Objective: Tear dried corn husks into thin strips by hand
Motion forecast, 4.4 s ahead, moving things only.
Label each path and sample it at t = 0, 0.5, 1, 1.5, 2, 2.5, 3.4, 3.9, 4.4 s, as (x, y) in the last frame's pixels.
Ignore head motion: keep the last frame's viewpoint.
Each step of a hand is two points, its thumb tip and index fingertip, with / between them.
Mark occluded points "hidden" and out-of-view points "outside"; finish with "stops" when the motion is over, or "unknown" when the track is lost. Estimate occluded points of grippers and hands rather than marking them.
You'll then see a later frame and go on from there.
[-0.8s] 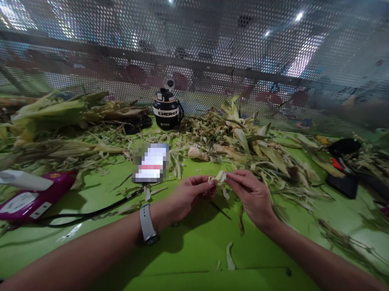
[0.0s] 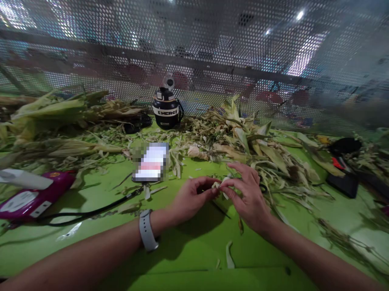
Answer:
left hand: (222, 192)/(224, 185) (220, 191)/(224, 183) (219, 192)/(224, 186) (224, 193)/(225, 188) (222, 193)/(224, 191) (220, 191)/(223, 188) (220, 187)/(221, 188) (217, 184)/(217, 182) (215, 178)/(215, 184)

